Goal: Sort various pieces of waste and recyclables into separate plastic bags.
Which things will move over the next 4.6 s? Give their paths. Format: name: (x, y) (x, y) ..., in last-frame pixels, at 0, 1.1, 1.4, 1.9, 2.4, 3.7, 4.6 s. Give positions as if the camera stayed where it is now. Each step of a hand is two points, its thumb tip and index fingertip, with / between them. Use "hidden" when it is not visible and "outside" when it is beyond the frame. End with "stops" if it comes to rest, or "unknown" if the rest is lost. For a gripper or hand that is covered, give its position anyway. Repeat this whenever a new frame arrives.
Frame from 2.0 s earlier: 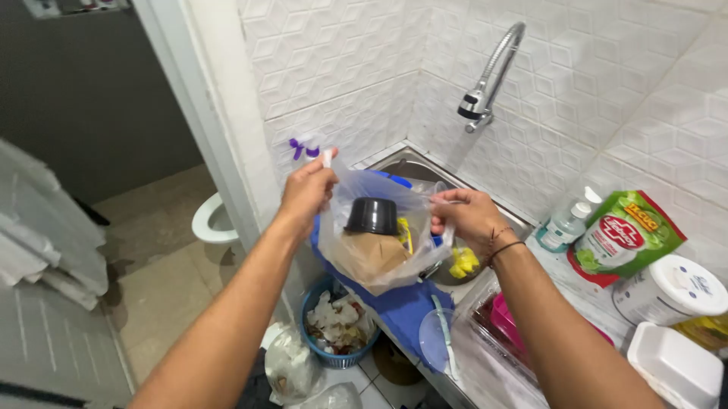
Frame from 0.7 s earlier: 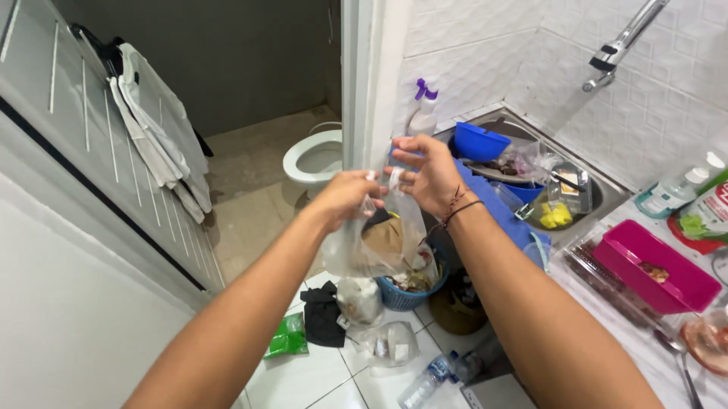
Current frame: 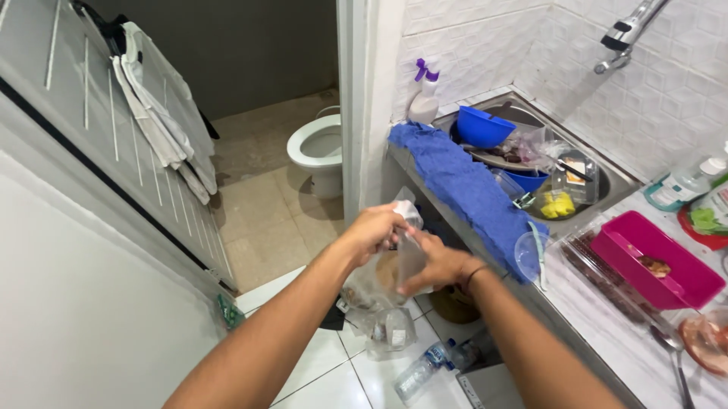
translucent plastic bag holding a black cup and brown paper: (382, 270) (388, 254) (401, 251) (399, 250) (399, 241) (398, 249) (400, 249)
left hand: (401, 221)/(402, 203) (410, 231)/(418, 221) (404, 212)/(410, 202) (377, 225)/(376, 205) (379, 220)/(384, 203) (384, 218)/(393, 211) (393, 217)/(401, 216)
right hand: (408, 293)/(404, 235) (394, 253)/(398, 239) (415, 236)/(416, 227) (427, 232)/(420, 241) (429, 231)/(420, 233) (434, 229)/(422, 228) (439, 234)/(435, 240)

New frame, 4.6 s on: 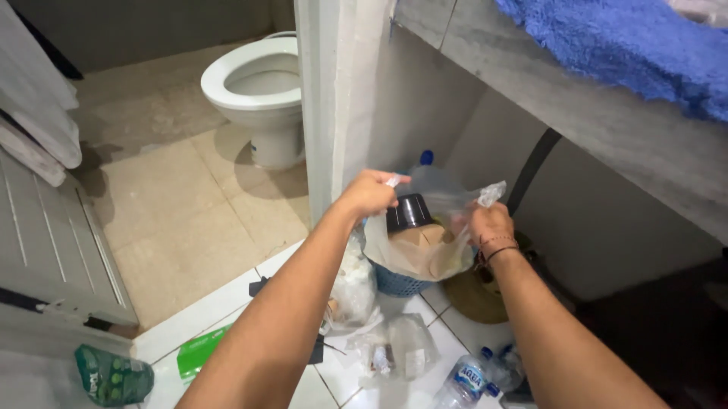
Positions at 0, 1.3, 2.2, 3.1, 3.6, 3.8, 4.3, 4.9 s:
translucent plastic bag holding a black cup and brown paper: (423, 232) (495, 324) (465, 337) (444, 345) (446, 338) stops
blue plastic waste basket: (403, 277) (403, 277) (403, 277) (403, 277) (403, 277) (403, 277) (422, 233) (420, 238)
left hand: (397, 180)/(409, 177) (470, 275)/(478, 268) (459, 306)/(462, 299) (428, 286)/(438, 273) (410, 295)/(414, 279) (409, 292)/(418, 273) (420, 287)/(417, 276) (410, 285)/(415, 286)
right hand: (471, 201)/(463, 213) (512, 293)/(515, 301) (481, 331)/(487, 340) (469, 313)/(467, 312) (473, 288)/(477, 280) (462, 290)/(468, 281) (433, 265)/(443, 245) (438, 268)/(438, 252)

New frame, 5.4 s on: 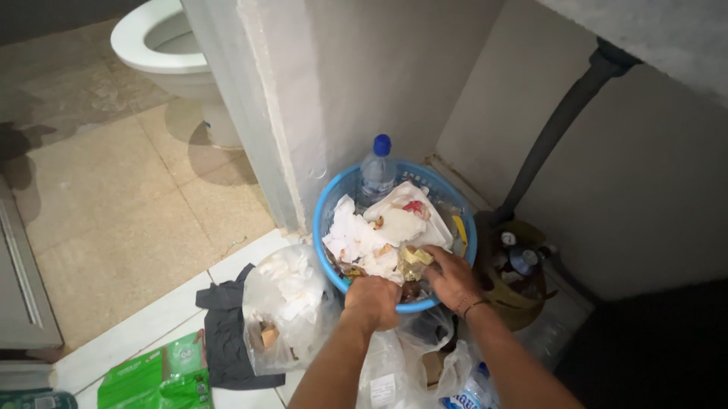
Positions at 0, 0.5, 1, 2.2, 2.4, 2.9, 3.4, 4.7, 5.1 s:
translucent plastic bag holding a black cup and brown paper: (435, 354) (435, 354) (435, 354) (435, 354) (447, 364) (433, 371) outside (339, 336) (333, 330)
white tissue with an orange stain: (398, 227) (403, 226) (392, 226) (448, 233) (454, 242) (444, 250) (448, 264) (393, 238) (336, 245)
left hand: (388, 314)/(389, 308) (390, 312)/(390, 307) (395, 314)/(392, 305) (442, 345)/(441, 334) (447, 376)/(449, 359) (421, 339)/(420, 327) (419, 349)/(429, 321) (315, 202)/(317, 209) (291, 208)/(303, 181)
right hand: (425, 271)/(425, 249) (421, 238)/(422, 215) (406, 242)/(411, 227) (466, 229)/(458, 222) (470, 237)/(457, 229) (450, 249)/(441, 246) (478, 239)/(448, 230) (395, 249)/(406, 207) (334, 262)/(348, 229)

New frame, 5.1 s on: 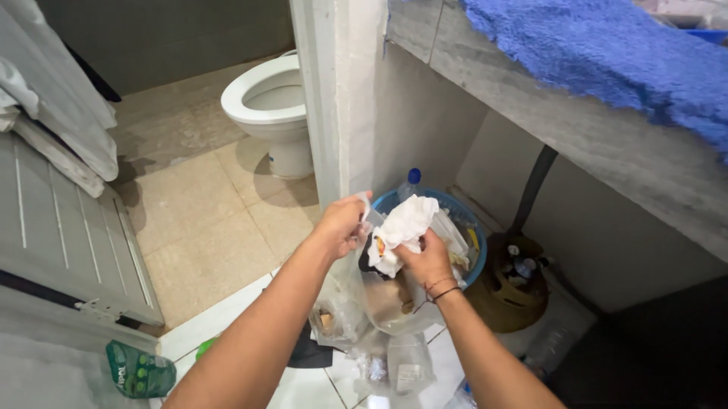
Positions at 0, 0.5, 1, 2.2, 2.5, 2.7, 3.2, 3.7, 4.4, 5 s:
translucent plastic bag holding a black cup and brown paper: (392, 295) (404, 274) (411, 300) (408, 329) (412, 328) (413, 328) (413, 324) (411, 320) stops
left hand: (366, 210)/(372, 193) (359, 216)/(367, 199) (352, 254)/(364, 240) (386, 285)/(385, 291) (392, 288)/(392, 276) (389, 289)/(393, 276) (395, 282)/(388, 275) (395, 281)/(393, 276) stops
right hand: (393, 247)/(401, 226) (358, 261)/(351, 240) (376, 334)/(373, 329) (427, 324)/(422, 318) (425, 288)/(421, 287) (430, 279)/(422, 279) (425, 275)/(419, 259) (408, 279)/(408, 251) (417, 248)/(416, 240) (404, 253)/(403, 240)

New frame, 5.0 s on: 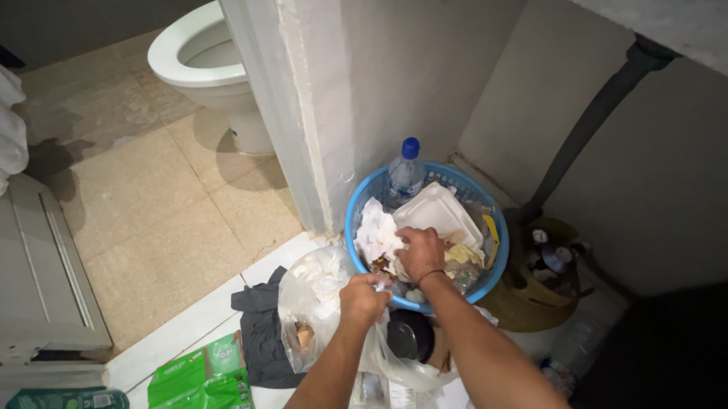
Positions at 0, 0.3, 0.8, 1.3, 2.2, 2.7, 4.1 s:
crumpled white tissue: (389, 239) (405, 229) (423, 246) (439, 244) (448, 248) (459, 263) (367, 330)
left hand: (390, 295)/(387, 284) (389, 292)/(385, 283) (390, 292)/(387, 283) (387, 292)/(380, 286) (386, 323)/(377, 297) (378, 297)/(366, 274) (352, 315)/(353, 284)
right hand: (398, 253)/(398, 236) (427, 242)/(429, 220) (449, 248)/(441, 238) (467, 242)/(460, 226) (472, 254)/(473, 239) (486, 258)/(476, 244) (373, 345)/(367, 320)

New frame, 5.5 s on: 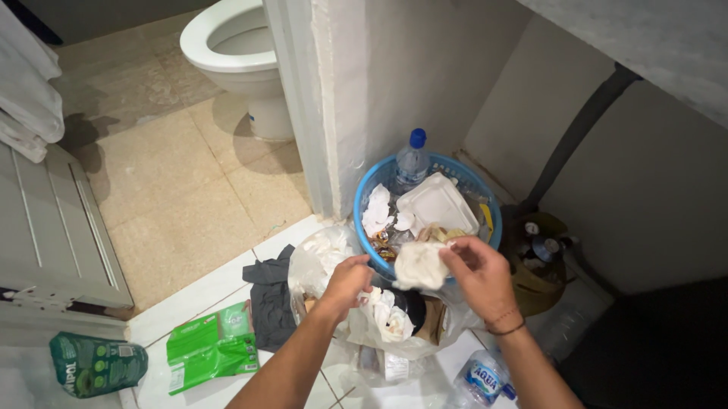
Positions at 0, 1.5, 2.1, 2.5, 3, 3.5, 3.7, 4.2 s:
translucent plastic bag holding a black cup and brown paper: (407, 318) (413, 321) (420, 311) (432, 312) (440, 307) (432, 323) (407, 329) (405, 330)
crumpled clear plastic packaging with a white label: (383, 365) (383, 365) (383, 365) (383, 365) (399, 357) (423, 369) (452, 359) (455, 328)
left hand: (369, 273)/(369, 258) (367, 277)/(370, 262) (380, 259)/(384, 243) (395, 278)/(401, 263) (400, 278)/(407, 262) (396, 292)/(398, 285) (395, 299)/(394, 287) (392, 298)/(391, 285)
right hand: (444, 254)/(446, 250) (447, 355)/(441, 348) (454, 324)/(449, 306) (411, 379)/(399, 356) (409, 374)/(402, 370) (438, 387)/(433, 366) (461, 368)/(458, 347) (471, 327)/(461, 313)

